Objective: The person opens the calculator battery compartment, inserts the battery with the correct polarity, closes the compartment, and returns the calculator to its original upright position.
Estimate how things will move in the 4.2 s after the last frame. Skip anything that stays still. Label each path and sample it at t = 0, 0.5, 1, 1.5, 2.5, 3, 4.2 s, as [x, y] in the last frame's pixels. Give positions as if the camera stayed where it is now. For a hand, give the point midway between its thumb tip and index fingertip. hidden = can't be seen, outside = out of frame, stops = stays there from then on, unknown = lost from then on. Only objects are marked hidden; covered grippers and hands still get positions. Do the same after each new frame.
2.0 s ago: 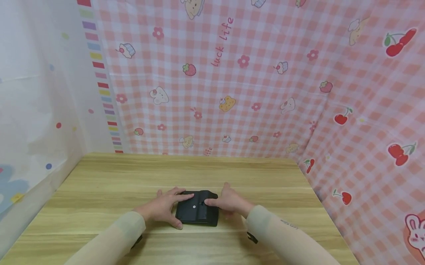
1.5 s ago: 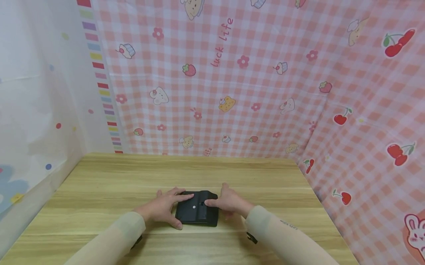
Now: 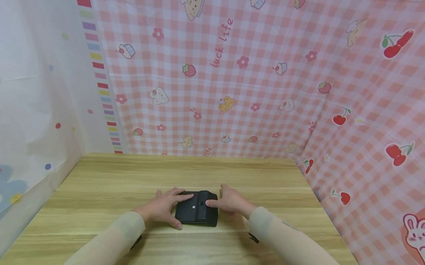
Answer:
black desktop calculator: [197, 208] [197, 208] [197, 208] [197, 208] [198, 208] [203, 200] [202, 197]
right hand: [213, 191] [211, 201] [208, 208] [207, 206] [208, 205] [214, 199] [216, 194]

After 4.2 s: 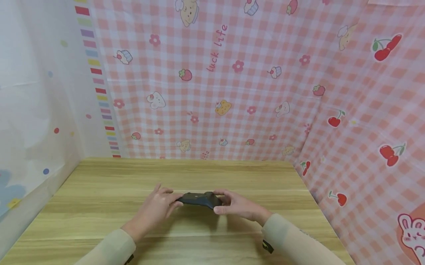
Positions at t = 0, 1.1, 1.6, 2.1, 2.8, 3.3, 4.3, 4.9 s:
black desktop calculator: [199, 199] [198, 195] [200, 197] [202, 199] [205, 202] [207, 204] [205, 199] [203, 197]
left hand: [183, 197] [181, 196] [183, 203] [184, 205] [190, 203] [192, 206] [189, 201] [188, 200]
right hand: [213, 197] [219, 189] [221, 186] [222, 185] [223, 185] [222, 184] [218, 184] [217, 190]

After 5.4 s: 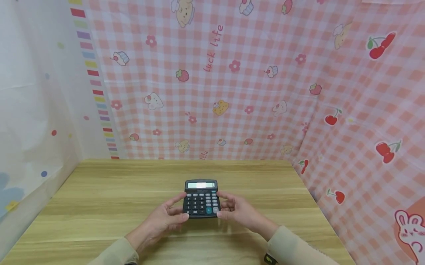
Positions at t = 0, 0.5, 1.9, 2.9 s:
black desktop calculator: [201, 199] [201, 195] [200, 187] [200, 188]
left hand: [187, 201] [188, 196] [189, 192] [188, 196]
right hand: [215, 199] [215, 196] [210, 191] [210, 194]

